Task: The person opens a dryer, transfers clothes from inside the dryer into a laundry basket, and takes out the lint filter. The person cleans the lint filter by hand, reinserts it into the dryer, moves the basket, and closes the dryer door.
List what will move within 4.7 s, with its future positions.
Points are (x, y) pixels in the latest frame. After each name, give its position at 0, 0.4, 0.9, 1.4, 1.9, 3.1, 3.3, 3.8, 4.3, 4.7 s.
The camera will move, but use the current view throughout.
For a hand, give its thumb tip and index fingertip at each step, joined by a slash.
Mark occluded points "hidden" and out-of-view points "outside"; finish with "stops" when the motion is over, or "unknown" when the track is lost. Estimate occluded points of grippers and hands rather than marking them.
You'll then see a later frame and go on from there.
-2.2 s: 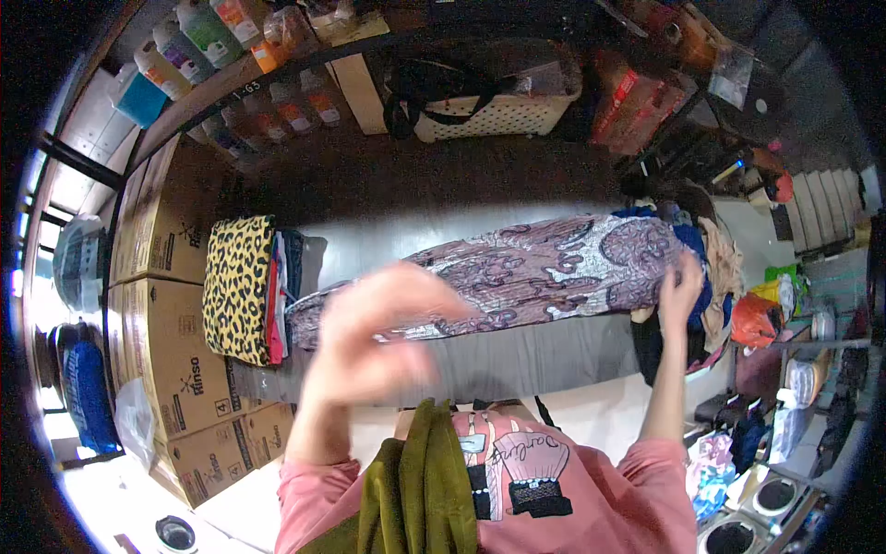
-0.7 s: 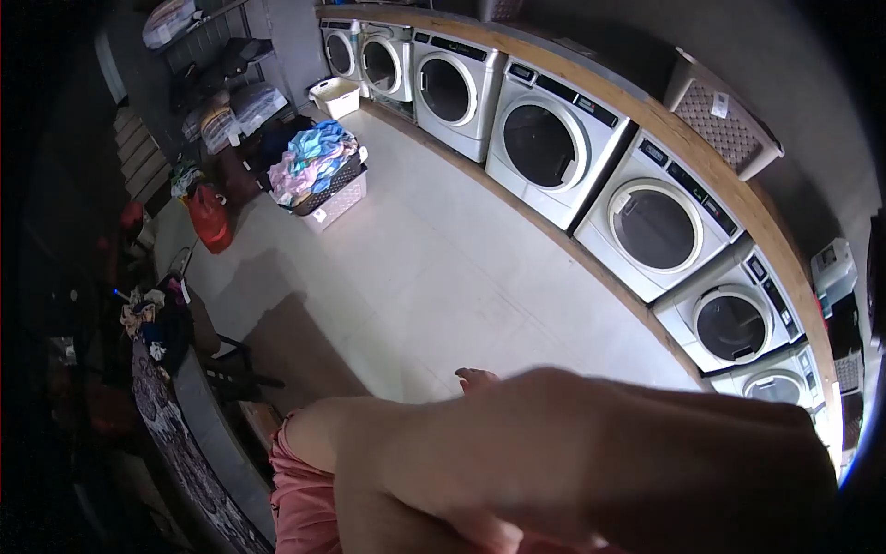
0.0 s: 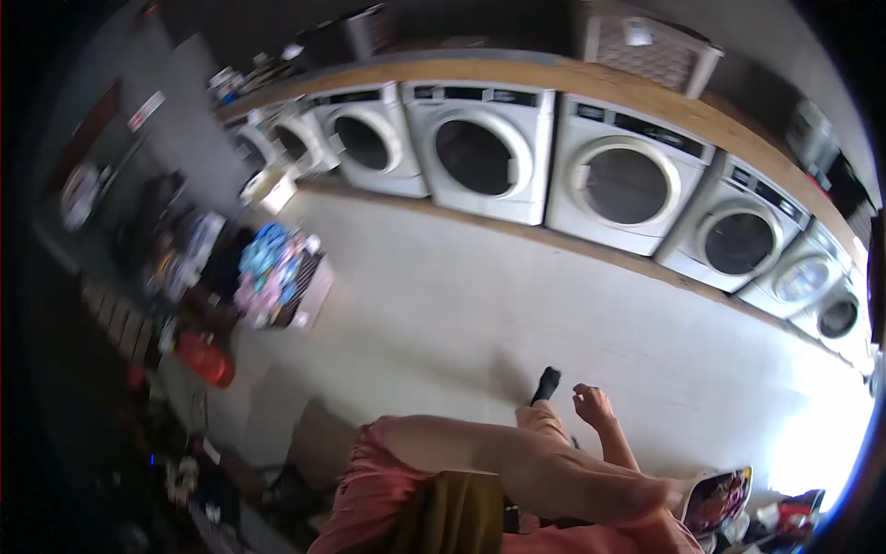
round dryer door: (626, 184) (626, 184) (626, 184) (626, 184) (618, 200) (674, 229) (683, 235) (696, 240) (699, 243) (703, 245)
left hand: outside/(666, 544) (551, 287)/(551, 269) (585, 217)/(582, 211) (596, 177)/(595, 175) (581, 182)/(582, 173) (594, 293)/(583, 301) (646, 223)/(639, 230) (699, 230)/(699, 243) (622, 12)/(586, 15) (598, 2)/outside
right hand: (576, 397)/(576, 390) (661, 266)/(668, 251) (674, 158)/(674, 171) (680, 143)/(678, 158) (678, 146)/(680, 161) (682, 204)/(700, 203) (699, 209)/(712, 207) (725, 215)/(730, 215) (731, 217)/(737, 217) (730, 109)/(743, 94)

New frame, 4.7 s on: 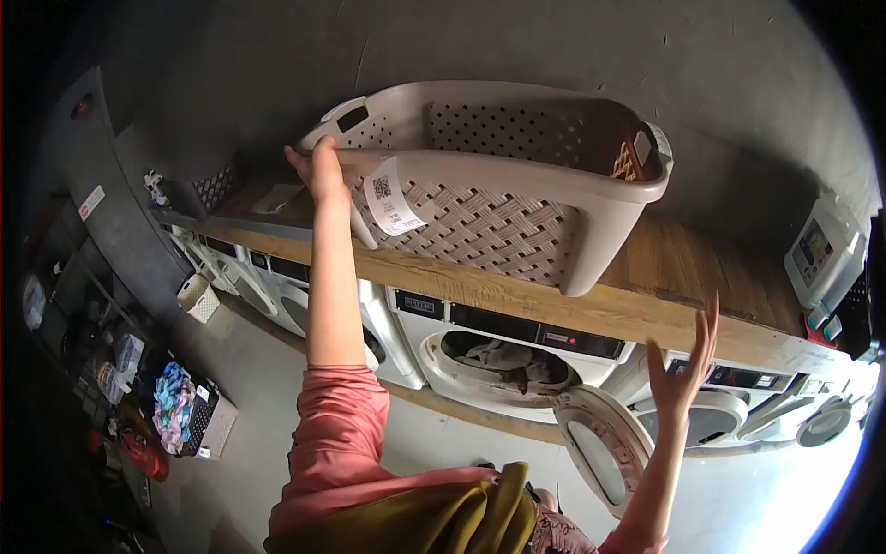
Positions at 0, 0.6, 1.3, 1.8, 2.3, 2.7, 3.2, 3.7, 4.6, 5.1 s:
taupe plastic laundry basket: (487, 183) (471, 276) (468, 479) (482, 450) (483, 456) (502, 449) stops
dark navy and green garment: hidden hidden hidden (458, 341) (464, 332) (475, 377) (470, 441) (514, 442) (543, 402) (543, 402)
white garment: (498, 356) (498, 356) (498, 356) (498, 356) (498, 356) (498, 356) (498, 356) (518, 359) (485, 379) (526, 429)
black garment: hidden hidden hidden hidden hidden hidden hidden hidden (485, 376) (485, 399)
left hand: (333, 142)/(289, 149) (289, 345)/(300, 331) (383, 463)/(383, 456) (443, 397)/(456, 380) (475, 340)/(476, 327) (463, 365)/(474, 370) (429, 431)/(429, 436) (511, 364)/(509, 333) (470, 369)/(468, 375) (453, 440)/(454, 442)
right hand: (658, 341)/(704, 308) (520, 444)/(523, 438) (493, 531)/(496, 531) (498, 491)/(498, 491) (502, 497)/(507, 500) (500, 422)/(502, 427) (488, 427)/(484, 428) (494, 436)/(488, 438) (469, 390)/(465, 392) (493, 396)/(492, 399)

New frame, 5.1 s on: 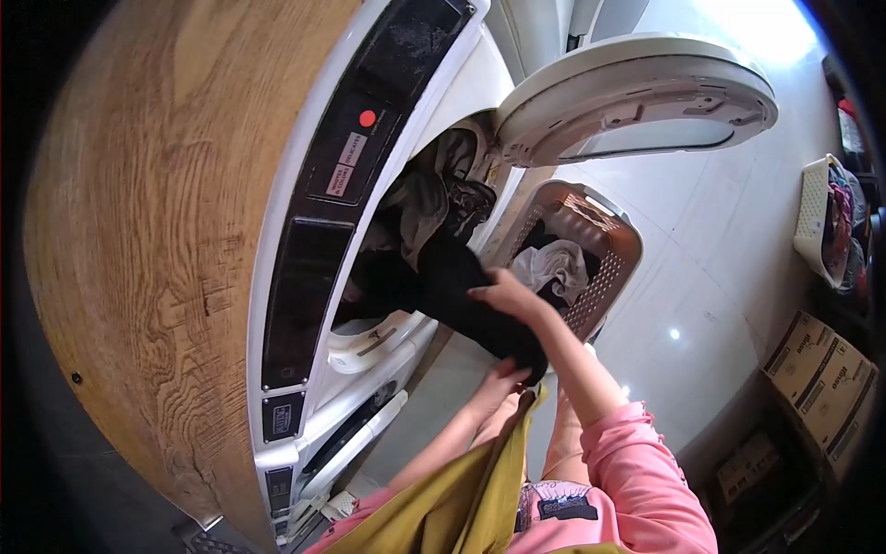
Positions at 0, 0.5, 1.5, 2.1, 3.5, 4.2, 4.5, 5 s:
black garment: (471, 298) (501, 358) (534, 284) (524, 288) hidden hidden hidden hidden
dark patterned satin garment: (468, 202) (464, 212) (456, 230) (453, 215) (572, 230) (571, 237) stops
beige bra: (424, 208) (480, 223) (485, 191) (484, 189) (495, 194) (517, 321) (528, 296) (533, 282)
pale lilac garment: hidden hidden (391, 240) (391, 240) (391, 240) (381, 262) (377, 258) (425, 306)
left hand: (527, 368)/(531, 362) (437, 252)/(452, 248) (452, 216)/(451, 188) (444, 220)/(445, 204) (463, 184)/(441, 168) (405, 245)/(367, 236) (421, 239)/(414, 242) (449, 331)/(465, 326)
right hand: (468, 290)/(474, 281) (528, 408)/(532, 404) (551, 250)/(558, 254) (502, 224)/(506, 232) (566, 285)/(566, 285) (552, 349)/(529, 318) (544, 311)/(547, 290) (459, 326)/(448, 326)

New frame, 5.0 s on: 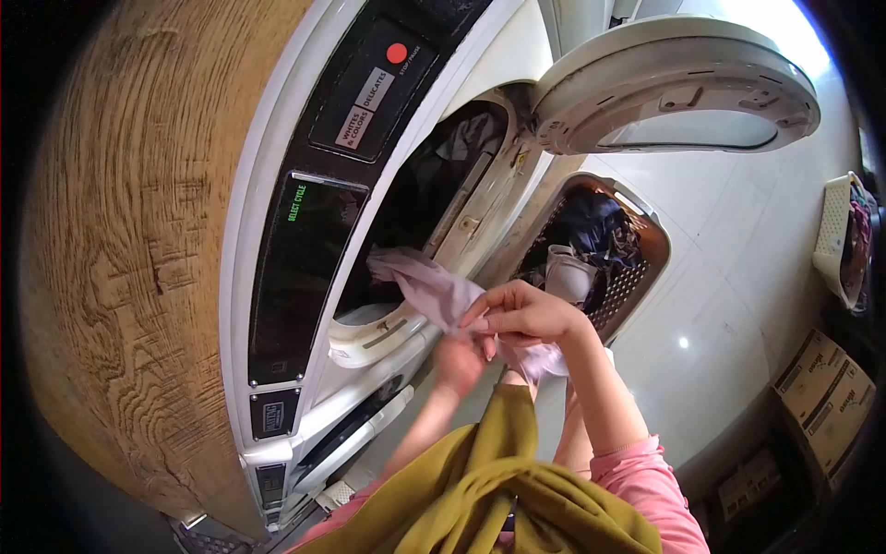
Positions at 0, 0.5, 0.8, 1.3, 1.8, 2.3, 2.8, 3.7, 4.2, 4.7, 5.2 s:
pale lilac garment: (446, 298) (452, 279) (497, 286) (469, 394) (595, 359) (559, 262) stops
bunch of black clothes with tan bra: hidden hidden hidden hidden hidden hidden hidden hidden hidden (408, 215) (443, 345)
left hand: (467, 328)/(485, 322) (379, 243)/(388, 250) (555, 346)/(553, 354) (441, 345)/(434, 305) (575, 354)/(578, 335) outside outside outside (483, 259)/(486, 254) (383, 224)/(371, 224) (483, 395)/(495, 384)
right hand: (484, 323)/(470, 322) (531, 301)/(531, 282) (496, 252)/(500, 273) (489, 483)/(478, 478) (604, 450)/(592, 441) (583, 347)/(581, 328) outside outside unknown

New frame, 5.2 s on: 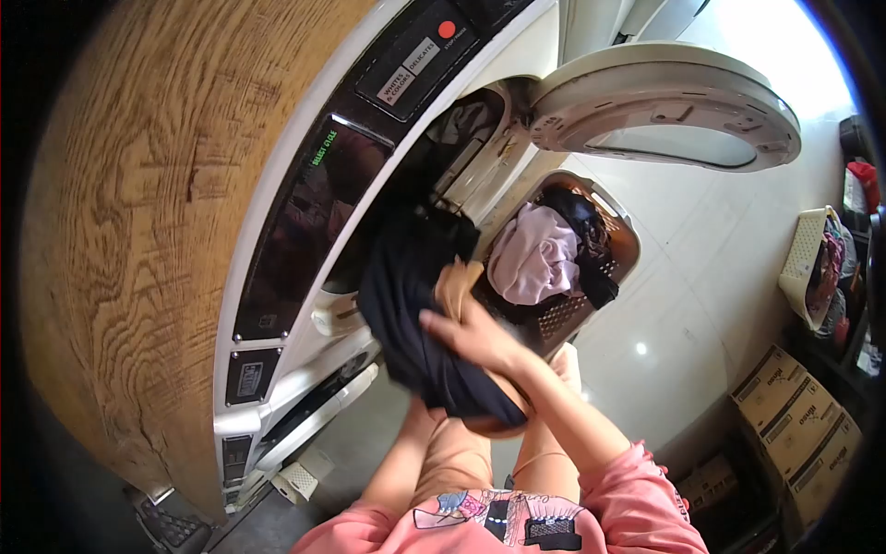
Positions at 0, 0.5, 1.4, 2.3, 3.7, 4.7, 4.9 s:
bunch of black clothes with tan bra: (429, 312) (516, 313) (570, 256) (594, 244) hidden hidden hidden
navy blue garment: hidden hidden (373, 190) (498, 333) (628, 224) stops
off-white cloth: (461, 122) (461, 122) (461, 122) (461, 122) (505, 253) (557, 240) (557, 240)
bunch of peach underwear and gray cloth: hidden hidden hidden hidden (397, 163) (460, 196) (529, 260)
left hand: (456, 370)/(467, 361) (434, 317)/(433, 313) (356, 201)/(339, 193) (441, 312)/(444, 303) (484, 245)/(487, 240) (433, 249)/(429, 246) (489, 367)/(488, 345)
right hand: (425, 316)/(430, 296) (555, 314)/(563, 321) (542, 299)/(551, 287) (533, 401)/(512, 388) (519, 227)/(519, 224) (507, 214)/(491, 218) (514, 244)/(485, 237)

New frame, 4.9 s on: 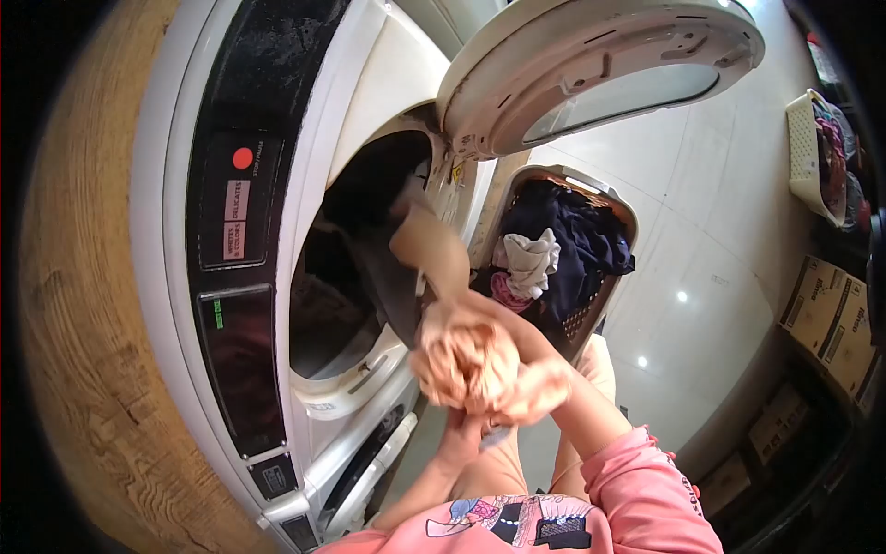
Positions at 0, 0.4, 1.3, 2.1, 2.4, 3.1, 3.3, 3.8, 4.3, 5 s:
bunch of peach underwear and gray cloth: (460, 332) (527, 319) (527, 256) (476, 265) stops
long black garment: hidden hidden (334, 241) (413, 406) (524, 338) (535, 258) (544, 260) stops
pink plaid garment: hidden hidden hidden hidden (326, 279) (331, 262) (330, 257) (425, 278) (492, 424) (542, 267)
left hand: (487, 417)/(484, 392) (523, 383)/(540, 379) (324, 257)/(328, 249) (345, 302)/(366, 288) (571, 418)/(545, 373) (338, 251)/(328, 251) (339, 262)/(328, 259) (489, 359)/(490, 344) (432, 352)/(450, 334) (355, 271)/(336, 241)
right hand: (462, 299)/(439, 294) (541, 323)/(536, 303) (537, 280)/(545, 266) (514, 463)/(498, 474) (562, 315)/(543, 313) (573, 292)/(582, 283) (585, 301)/(591, 290) (460, 300)/(448, 298) (545, 461)/(534, 443) (548, 296)/(553, 278)

